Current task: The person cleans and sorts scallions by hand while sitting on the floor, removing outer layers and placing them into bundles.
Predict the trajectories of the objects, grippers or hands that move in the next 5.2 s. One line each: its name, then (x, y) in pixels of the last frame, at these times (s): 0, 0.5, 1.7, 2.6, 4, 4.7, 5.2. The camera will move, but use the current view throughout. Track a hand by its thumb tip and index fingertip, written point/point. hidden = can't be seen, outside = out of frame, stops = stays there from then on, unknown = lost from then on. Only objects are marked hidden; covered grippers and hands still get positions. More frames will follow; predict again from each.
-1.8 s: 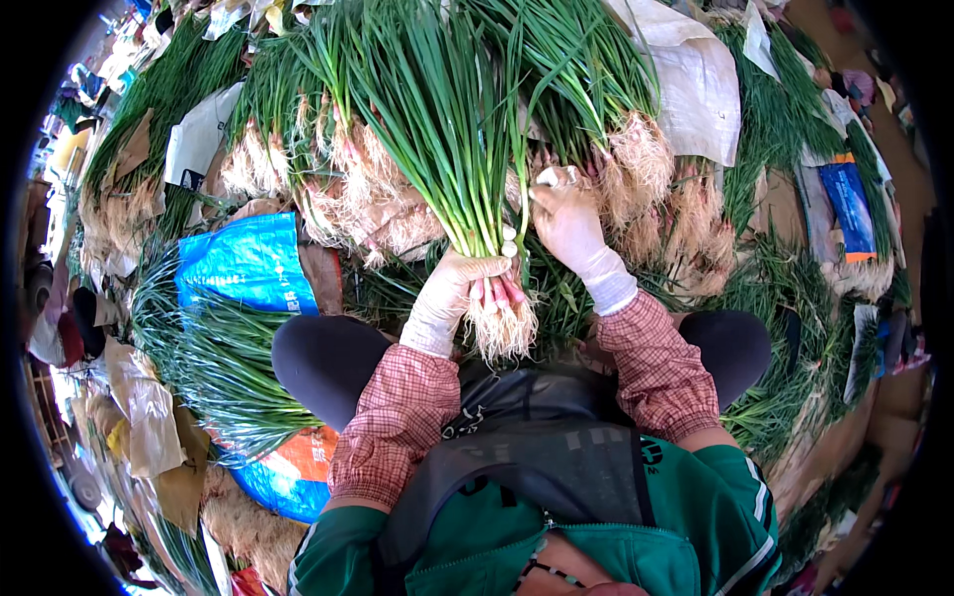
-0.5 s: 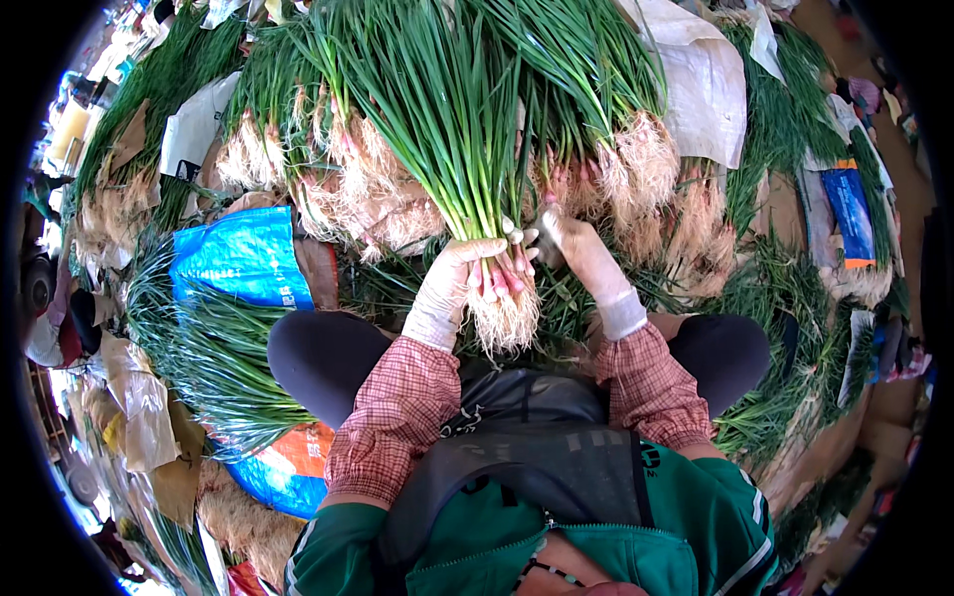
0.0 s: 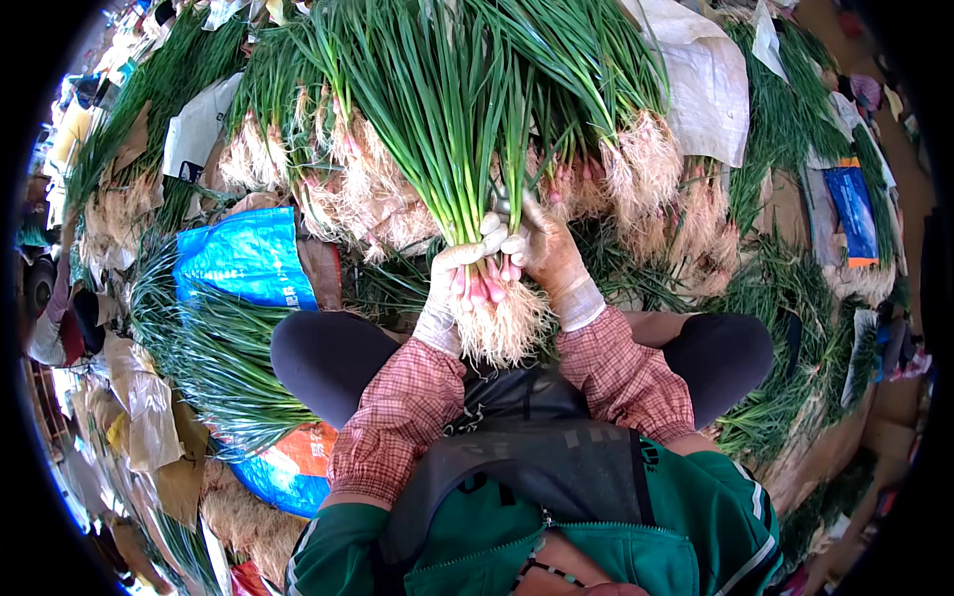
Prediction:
large bunch of scallions: (455, 156) (460, 156) (456, 144) (461, 146) (488, 145) (472, 141) (476, 141)
left hand: (480, 249)/(487, 234) (495, 247)/(516, 226) (499, 242)/(515, 218) (490, 234)/(513, 228) (521, 243)/(536, 225) (489, 234)/(529, 206) (496, 219)/(527, 202)
right hand: (525, 202)/(500, 203) (567, 201)/(569, 197) (557, 141)/(559, 146) (543, 207)/(531, 209) (554, 213)/(546, 212) (610, 171)/(624, 160) (599, 197)/(595, 199)

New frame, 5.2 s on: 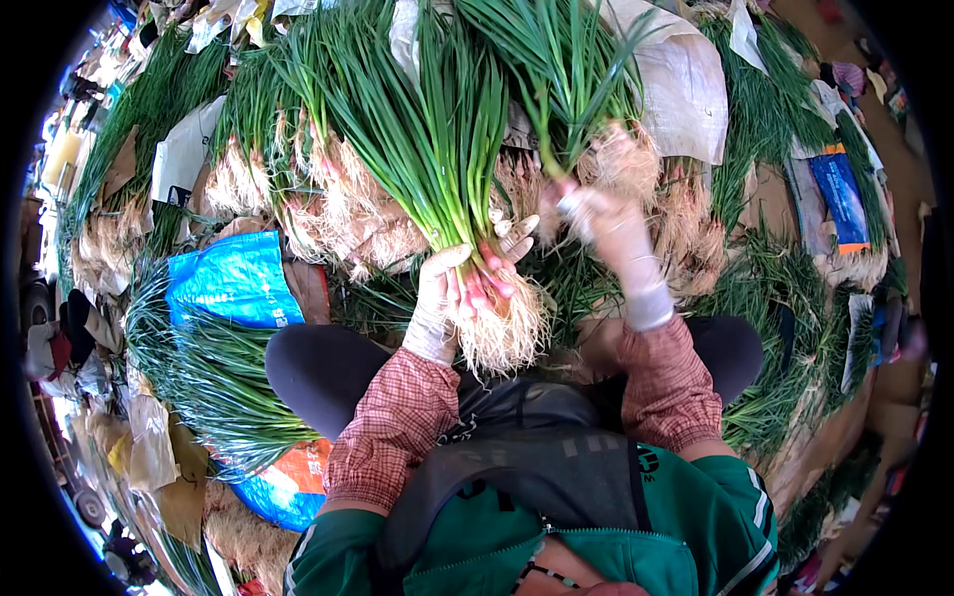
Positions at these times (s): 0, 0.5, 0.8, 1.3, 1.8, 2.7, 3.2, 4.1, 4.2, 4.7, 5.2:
few scallions with splayed leaves: (563, 112) (548, 136) (562, 119) (550, 146) (556, 157) (525, 151) (525, 164) hidden hidden hidden hidden
single scallion: hidden hidden hidden hidden hidden hidden hidden (543, 86) (530, 133) (497, 165) (497, 168)
left hand: (464, 236)/(495, 217) (480, 239)/(502, 232) (502, 252)/(514, 243) (493, 248)/(509, 239) (474, 237)/(510, 231) (456, 250)/(483, 224) (442, 245)/(478, 211) (446, 236)/(488, 213) (466, 241)/(501, 224) (467, 247)/(494, 239) (459, 246)/(492, 242)
right hand: (568, 206)/(564, 208) (517, 194)/(503, 197) (564, 169)/(556, 173) (524, 205)/(513, 202) (549, 225)/(549, 219) (514, 205)/(497, 202) (475, 275)/(465, 281) (577, 101)/(573, 105) (546, 141)/(540, 143) (530, 176)/(509, 191) (540, 188)/(530, 192)

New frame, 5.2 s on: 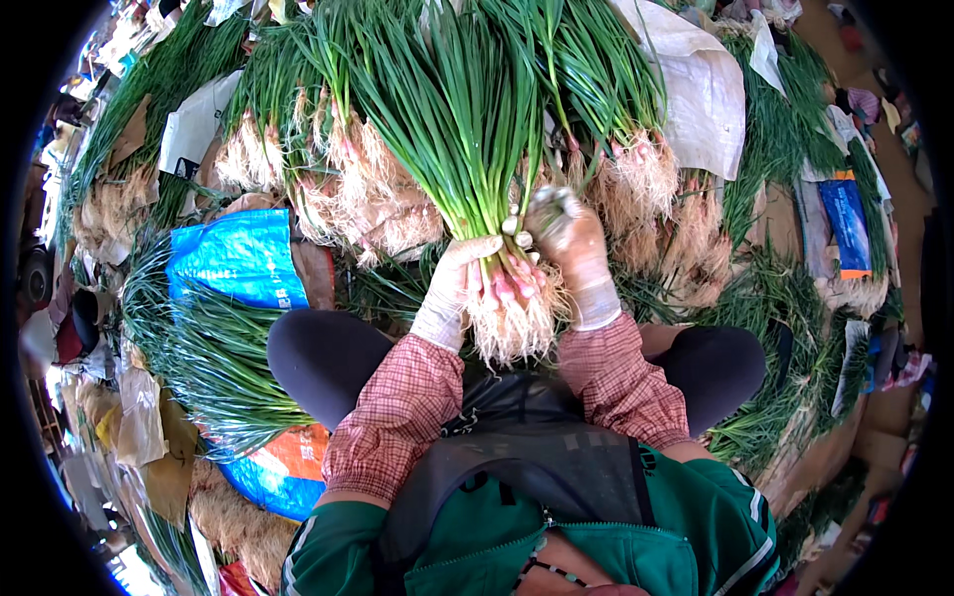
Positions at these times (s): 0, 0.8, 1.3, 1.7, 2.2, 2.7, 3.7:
left hand: (488, 237)/(519, 236) (501, 234)/(527, 226) (499, 230)/(525, 210) (466, 234)/(504, 215) (489, 220)/(528, 187) (512, 235)/(537, 224) (509, 241)/(535, 228)
right hand: (569, 189)/(559, 192) (531, 251)/(529, 252) (624, 176)/(604, 170) (525, 225)/(521, 231) (658, 162)/(662, 148) (560, 200)/(545, 197) (549, 212)/(539, 212)

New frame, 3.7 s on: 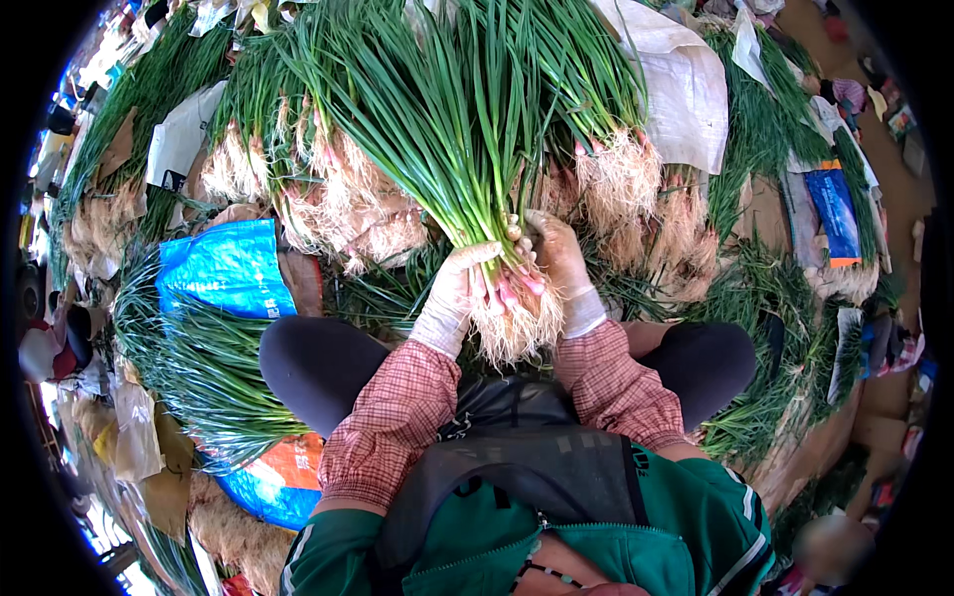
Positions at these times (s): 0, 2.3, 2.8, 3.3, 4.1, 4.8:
small handful of scallions: hidden hidden (598, 91) (581, 113) (571, 161) (571, 161)
left hand: (489, 244)/(515, 229) (486, 242)/(506, 228) (468, 248)/(507, 212) (459, 244)/(505, 210) (479, 250)/(503, 234) (487, 245)/(503, 233)
right hand: (530, 213)/(519, 213) (519, 225)/(511, 221) (611, 157)/(621, 153) (587, 204)/(593, 203) (542, 215)/(527, 221) (506, 214)/(515, 209)

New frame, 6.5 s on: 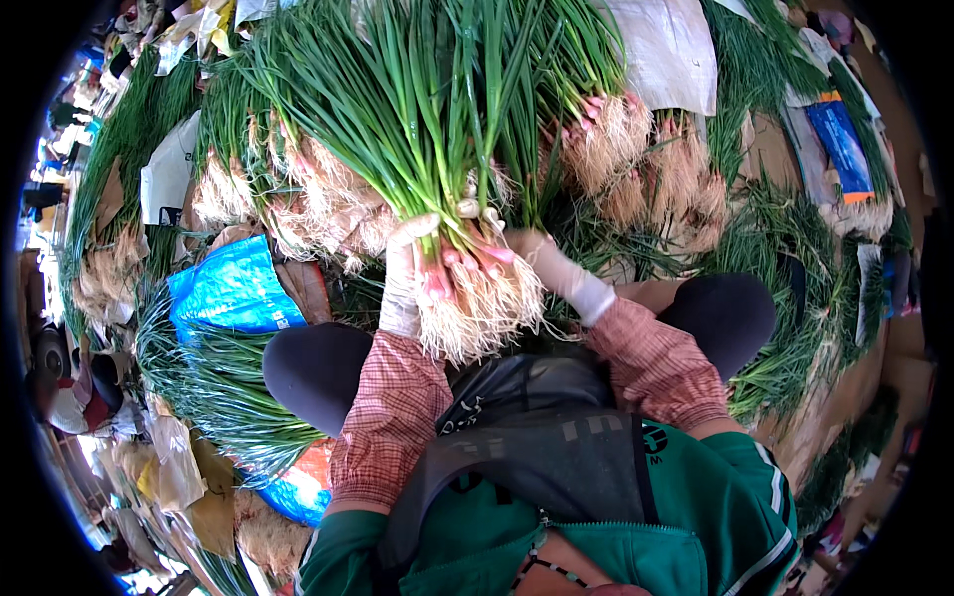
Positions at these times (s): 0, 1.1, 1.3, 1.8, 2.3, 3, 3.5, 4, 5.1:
large bunch of scallions: (425, 137) (415, 148) (426, 144) (428, 144) (414, 146) (433, 136) (439, 134) (415, 34) outside
left hand: (427, 212)/(476, 198) (434, 220)/(475, 201) (457, 219)/(483, 211) (459, 223)/(479, 229) (431, 226)/(475, 211) (402, 215)/(455, 193) (443, 170)/(519, 150) outside unknown
right hand: (500, 254)/(505, 253) (525, 191)/(508, 214) (497, 175)/(500, 178) (494, 179)/(492, 184) (520, 181)/(516, 181) (788, 305)/(792, 298) (487, 324)/(511, 212) (539, 79)/(583, 11) (491, 147)/(491, 151)

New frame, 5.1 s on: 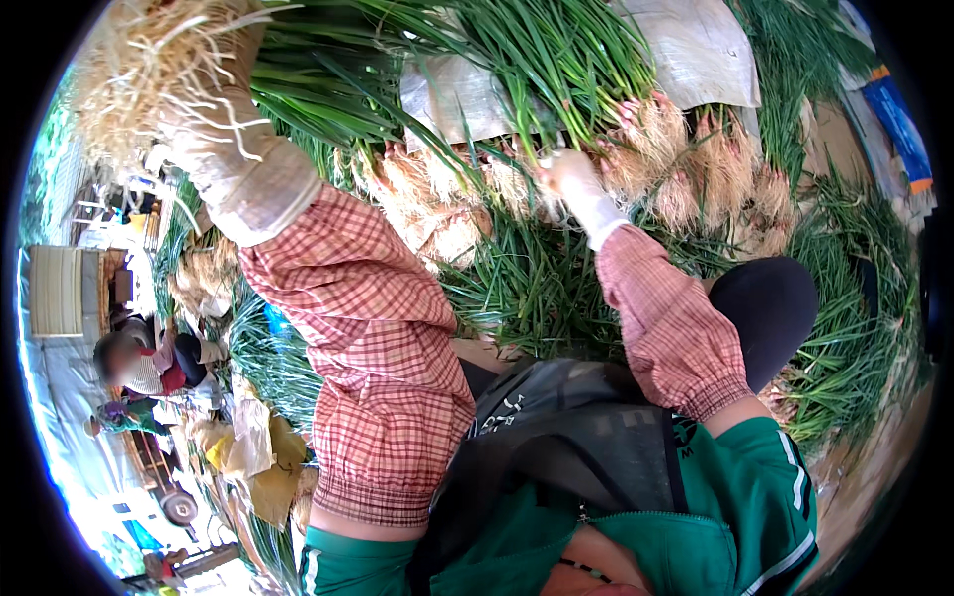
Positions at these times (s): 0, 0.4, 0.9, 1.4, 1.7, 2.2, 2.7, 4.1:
large bunch of scallions: (276, 60) (237, 78) (118, 242) (216, 421) (280, 445) (360, 445) (363, 430) (295, 427)
left hand: (219, 60)/(236, 44) (162, 116)/(173, 98) (126, 284)/(128, 265) (198, 430)/(194, 418) (307, 444)/(306, 433) (398, 427)/(404, 424) (395, 410)/(395, 438) (455, 246)/(473, 229)
right hand: (534, 164)/(536, 168) (350, 90)/(318, 58) (553, 319)/(544, 297) (516, 227)/(497, 213) (473, 145)/(454, 121) (562, 206)/(559, 200) (590, 223)/(585, 219) (573, 178)/(552, 173)

